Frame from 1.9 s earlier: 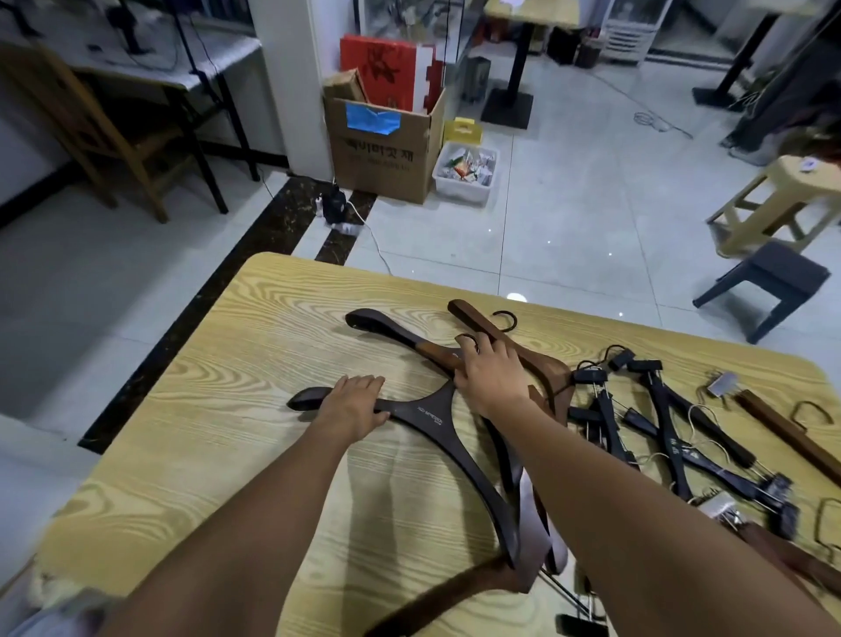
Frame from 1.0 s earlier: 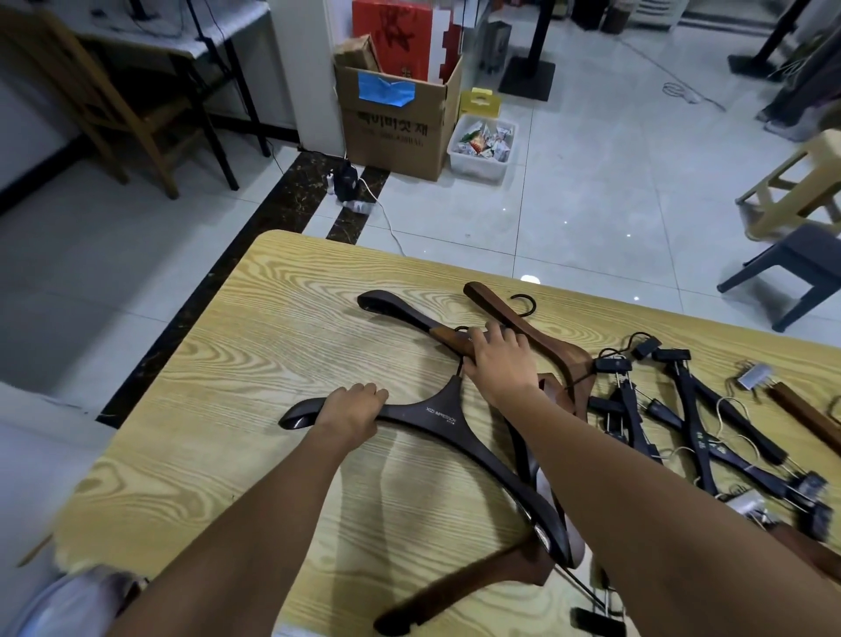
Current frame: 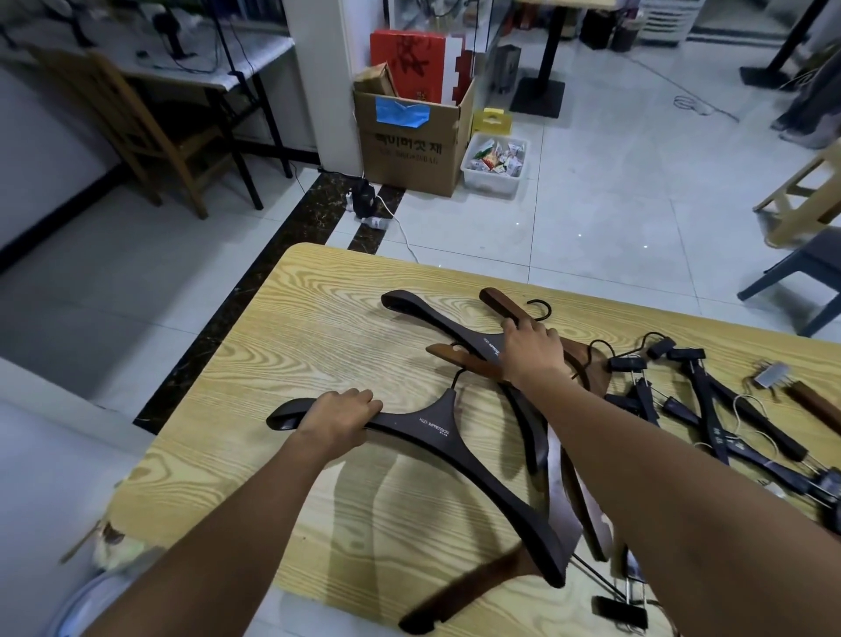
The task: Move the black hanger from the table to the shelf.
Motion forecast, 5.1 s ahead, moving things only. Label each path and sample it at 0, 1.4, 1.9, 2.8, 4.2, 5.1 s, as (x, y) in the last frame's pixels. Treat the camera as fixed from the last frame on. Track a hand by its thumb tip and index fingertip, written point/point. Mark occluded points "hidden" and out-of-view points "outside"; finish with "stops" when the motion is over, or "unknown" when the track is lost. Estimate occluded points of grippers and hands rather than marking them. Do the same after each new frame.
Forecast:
black hanger with white logo: (435, 426) (419, 418) (424, 412) (407, 419) (324, 429) (341, 435)
black hanger with white logo: (491, 347) (484, 345) (488, 337) (486, 326) (476, 357) (480, 371)
left hand: (363, 420)/(372, 405) (351, 409)/(364, 396) (357, 403)/(371, 390) (337, 404)/(347, 392) (253, 448)/(259, 434) (267, 444)/(276, 429)
right hand: (509, 349)/(510, 324) (492, 360)/(507, 327) (487, 354)/(499, 330) (481, 351)/(488, 312) (492, 406)/(484, 336) (511, 434)/(517, 428)

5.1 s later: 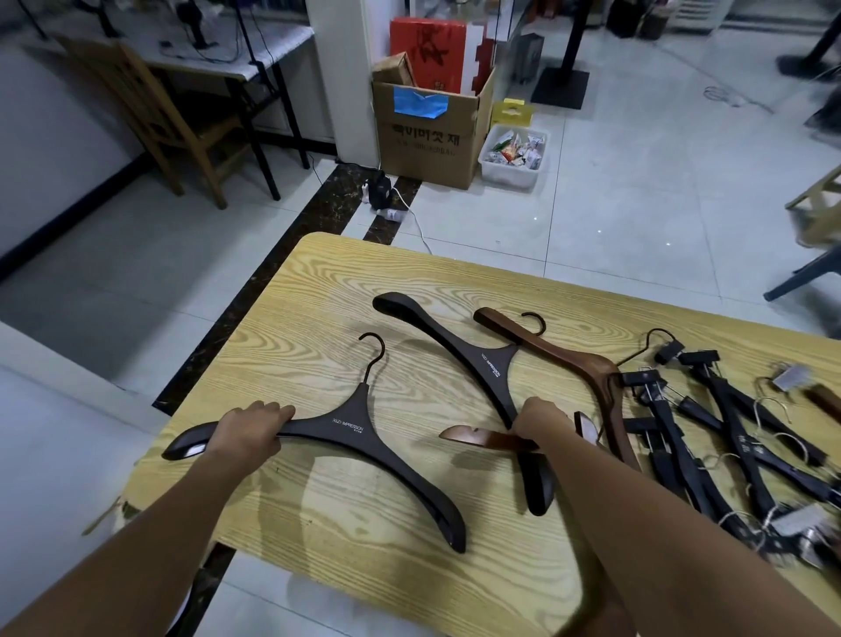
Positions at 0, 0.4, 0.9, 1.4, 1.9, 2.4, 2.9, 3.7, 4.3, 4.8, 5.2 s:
black hanger with white logo: (350, 423) (341, 432) (341, 422) (346, 431) (347, 440) (342, 432) (332, 394) (275, 337) (178, 284) outside outside
black hanger with white logo: (490, 364) (492, 360) (486, 338) (479, 336) (449, 348) (437, 342) (423, 296) (348, 158) outside outside outside
left hand: (276, 428)/(286, 415) (267, 436)/(278, 420) (266, 427)/(276, 415) (268, 434)/(280, 420) (269, 441)/(283, 425) (258, 433)/(273, 417) (242, 388)/(259, 374) (169, 341)/(184, 324) (54, 330)/(51, 305) outside outside
right hand: (520, 429)/(526, 422) (517, 429)/(518, 428) (497, 443)/(504, 389) (496, 411)/(513, 393) (492, 414)/(497, 409) (485, 380)/(496, 403) (476, 335)/(487, 350) (416, 243)/(443, 236) (362, 134)/(373, 123) (134, 78)/(192, 76) outside

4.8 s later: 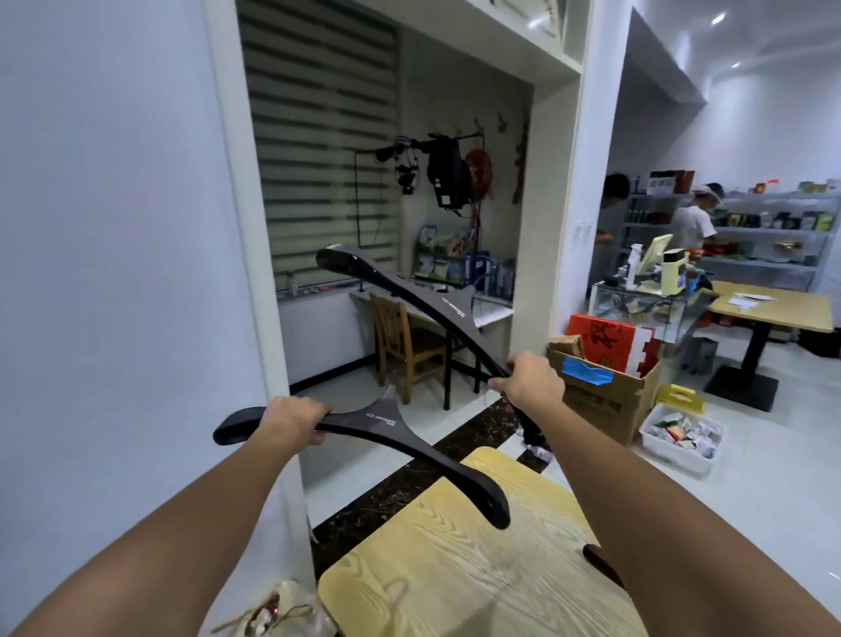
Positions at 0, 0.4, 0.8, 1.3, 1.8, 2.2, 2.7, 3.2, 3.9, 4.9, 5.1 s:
black hanger with white logo: (381, 422) (261, 452) (115, 544) outside hidden hidden hidden hidden hidden hidden hidden
black hanger with white logo: (451, 309) (361, 334) (233, 369) outside hidden hidden hidden hidden hidden hidden hidden
left hand: (322, 424)/(324, 410) (177, 473)/(179, 465) outside unknown
right hand: (491, 378)/(507, 379) (421, 389)/(436, 388) (315, 437)/(319, 436) (40, 611)/(38, 609) unknown

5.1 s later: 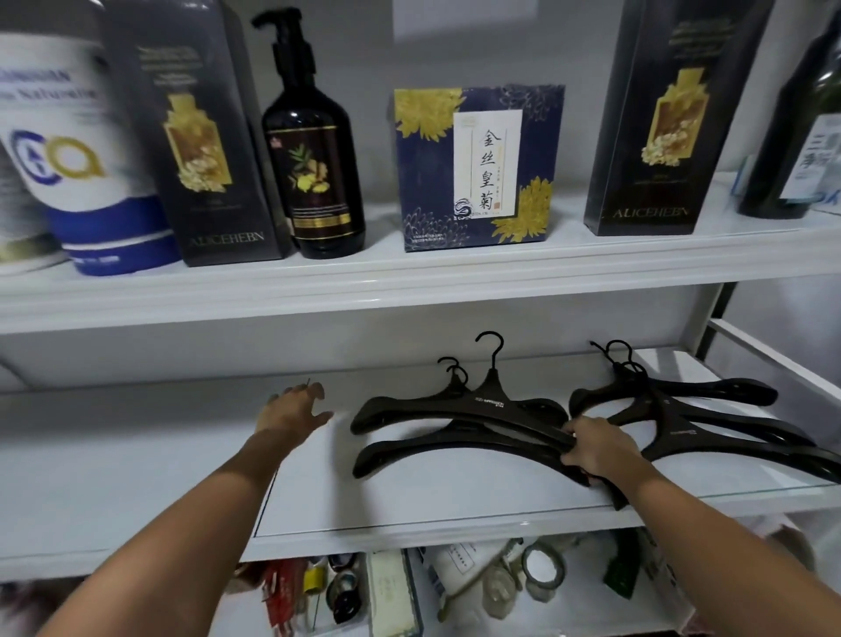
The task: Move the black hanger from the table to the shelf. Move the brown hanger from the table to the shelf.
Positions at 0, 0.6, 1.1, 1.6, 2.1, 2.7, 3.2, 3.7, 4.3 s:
black hanger with white logo: (488, 402) (460, 452) (467, 453) (469, 453) (492, 509) (492, 509) hidden hidden hidden
left hand: (331, 408)/(320, 392) (383, 372)/(377, 334) (399, 374)/(395, 337) (398, 372)/(394, 335) (455, 362)/(450, 317) (686, 396)/(682, 331) outside unknown
right hand: (567, 458)/(563, 446) (547, 484)/(538, 476) (542, 483)/(545, 477) (519, 471)/(532, 451) (534, 378)/(540, 341) (774, 411)/(814, 356) outside unknown

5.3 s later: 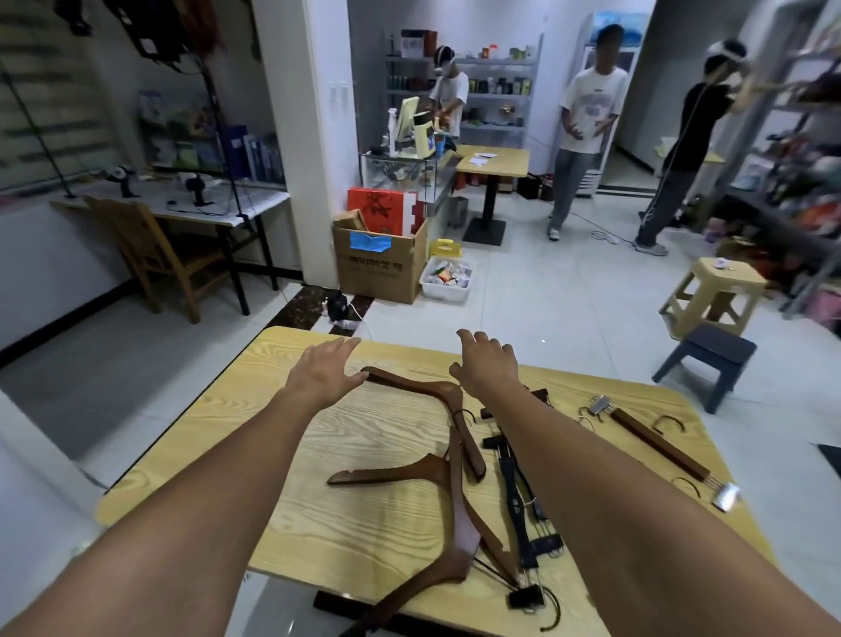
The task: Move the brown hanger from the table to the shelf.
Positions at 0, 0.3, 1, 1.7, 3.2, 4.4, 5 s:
brown notched wooden hanger: (434, 469) (434, 469) (434, 469) (432, 467) (407, 466) (378, 441) (360, 443)
dark brown wooden hanger: (459, 554) (459, 554) (459, 554) (457, 542) (446, 547) (435, 522) (437, 506)
left hand: (367, 368)/(356, 332) (377, 391)/(369, 354) (396, 446)/(391, 413) (409, 482)/(406, 450) (383, 477)/(375, 471) (350, 451)/(345, 448) (325, 453)/(321, 448)
right hand: (458, 364)/(462, 334) (458, 386)/(474, 358) (467, 424)/(477, 404) (467, 454)/(463, 430) (428, 463)/(446, 456) (404, 441)/(415, 428) (381, 436)/(391, 416)

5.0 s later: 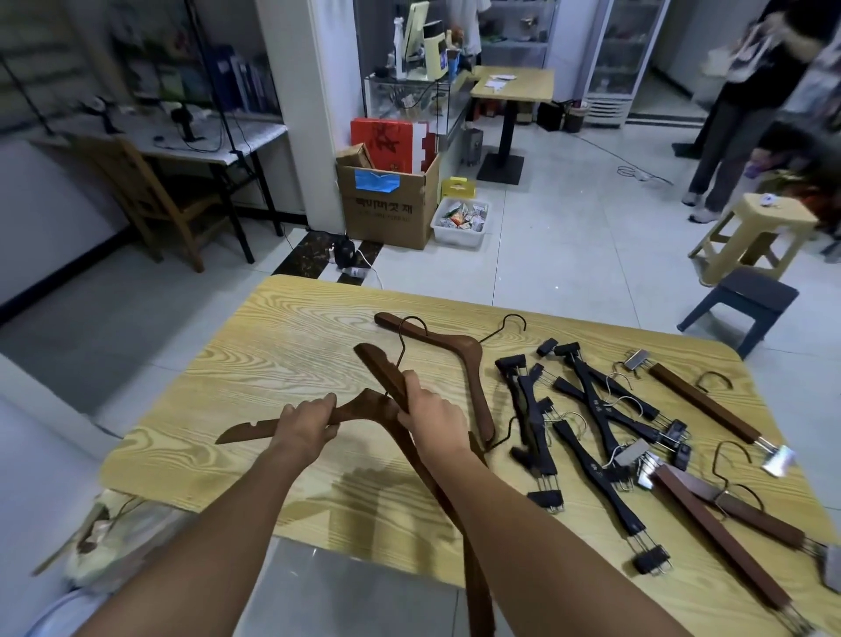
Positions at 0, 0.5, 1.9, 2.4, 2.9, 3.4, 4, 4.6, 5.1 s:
brown notched wooden hanger: (373, 406) (362, 377) outside outside hidden hidden hidden hidden hidden
dark brown wooden hanger: (467, 486) (484, 389) (295, 173) (36, 269) hidden hidden hidden hidden hidden
left hand: (334, 416)/(330, 412) (315, 387)/(308, 382) outside unknown
right hand: (398, 401)/(408, 377) (404, 339)/(402, 314) (98, 185)/(103, 153) outside unknown

